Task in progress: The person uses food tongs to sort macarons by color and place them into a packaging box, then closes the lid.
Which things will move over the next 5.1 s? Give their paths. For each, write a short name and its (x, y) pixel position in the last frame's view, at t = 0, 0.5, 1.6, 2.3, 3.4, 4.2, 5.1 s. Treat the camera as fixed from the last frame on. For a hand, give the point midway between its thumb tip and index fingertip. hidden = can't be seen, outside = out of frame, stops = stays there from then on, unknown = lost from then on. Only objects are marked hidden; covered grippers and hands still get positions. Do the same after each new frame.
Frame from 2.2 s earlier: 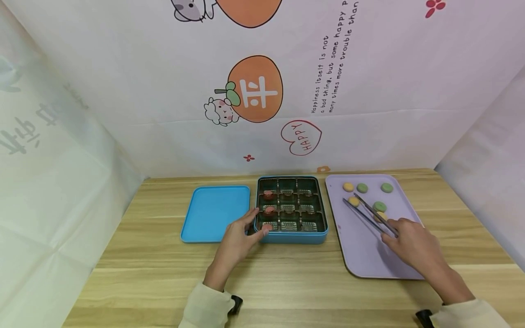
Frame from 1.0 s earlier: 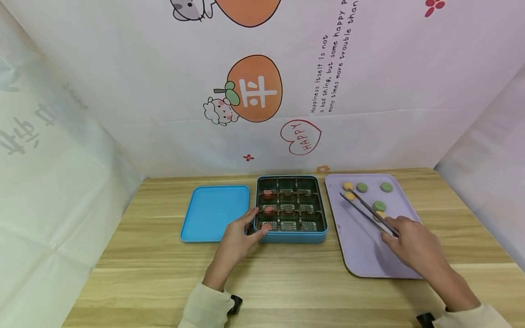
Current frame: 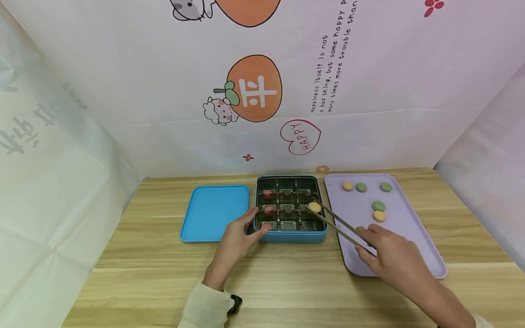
metal food tongs: (341, 227) (320, 232) (316, 233) (346, 224) (401, 236) (401, 238) (394, 233)
yellow macaron: (314, 208) (294, 218) (290, 226) stops
yellow macaron: (379, 216) (379, 216) (379, 216) (379, 216) (379, 216) (379, 215) (370, 208)
right hand: (360, 241) (340, 248) (338, 247) (367, 240) (425, 253) (422, 257) (415, 251)

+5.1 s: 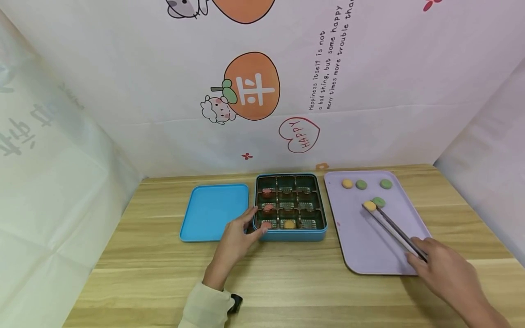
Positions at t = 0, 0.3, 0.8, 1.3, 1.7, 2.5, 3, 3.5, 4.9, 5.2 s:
metal food tongs: (394, 231) (379, 224) (352, 219) (322, 216) (313, 216) (313, 215) (312, 215) (324, 206) (361, 196) (360, 196)
yellow macaron: (370, 206) (353, 199) (325, 194) (298, 197) (289, 198) (288, 206) stops
right hand: (415, 248) (399, 242) (370, 233) (342, 230) (332, 228) (332, 229) (333, 228) (343, 218) (376, 212) (375, 214)

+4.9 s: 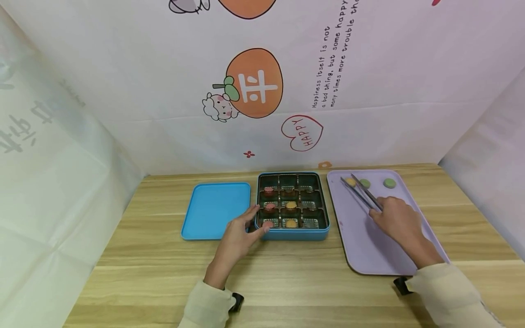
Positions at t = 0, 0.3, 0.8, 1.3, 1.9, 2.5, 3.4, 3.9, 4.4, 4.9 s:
metal food tongs: (364, 195) (364, 195) (362, 193) (346, 186) (306, 192) (304, 193) (305, 193) (332, 187) (363, 191) (377, 195)
yellow macaron: (350, 182) (350, 182) (347, 179) (330, 170) (291, 178) (289, 181) (288, 189) stops
right hand: (379, 212) (379, 213) (378, 214) (363, 201) (325, 205) (322, 205) (324, 205) (349, 201) (379, 207) (395, 215)

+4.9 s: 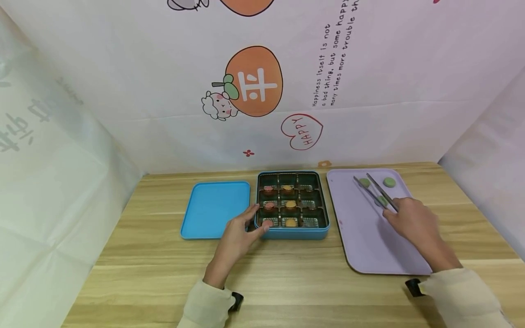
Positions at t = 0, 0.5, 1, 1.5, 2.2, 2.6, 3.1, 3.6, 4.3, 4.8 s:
metal food tongs: (377, 194) (375, 194) (376, 195) (376, 195) (364, 201) (351, 216) (338, 228) (337, 230) (337, 230) (354, 224)
green macaron: (364, 182) (364, 182) (364, 182) (362, 181) (347, 185) (331, 198) (317, 211) (314, 222) stops
right hand: (395, 214) (393, 213) (393, 215) (392, 215) (384, 222) (371, 234) (359, 245) (358, 246) (359, 246) (375, 240)

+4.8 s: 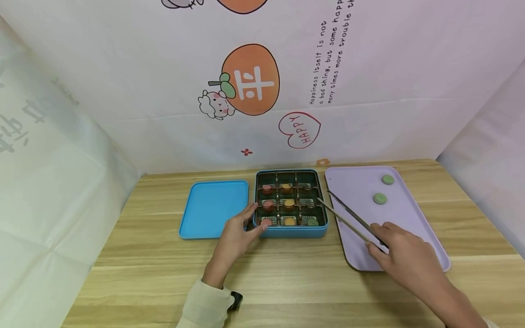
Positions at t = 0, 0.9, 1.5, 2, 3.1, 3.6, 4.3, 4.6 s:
metal food tongs: (353, 222) (396, 211) (396, 214) (395, 214) (361, 209) (334, 210) (329, 210) (329, 210)
green macaron: (380, 198) (380, 198) (380, 198) (379, 196) (343, 191) (315, 194) (309, 202) (309, 202)
right hand: (373, 238) (415, 227) (416, 228) (415, 234) (381, 227) (354, 225) (350, 224) (350, 224)

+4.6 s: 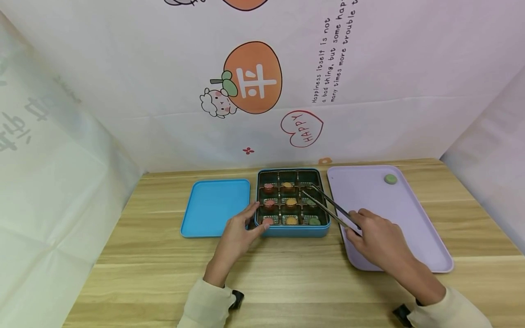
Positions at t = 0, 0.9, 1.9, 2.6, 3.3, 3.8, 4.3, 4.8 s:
metal food tongs: (331, 210) (370, 195) (400, 192) (401, 191) (401, 192) (388, 186) (362, 184) (332, 190)
green macaron: (390, 179) (390, 179) (390, 179) (390, 179) (391, 178) (373, 169) (347, 166) (316, 174)
right hand: (352, 224) (390, 214) (419, 212) (420, 212) (419, 214) (405, 208) (381, 203) (352, 206)

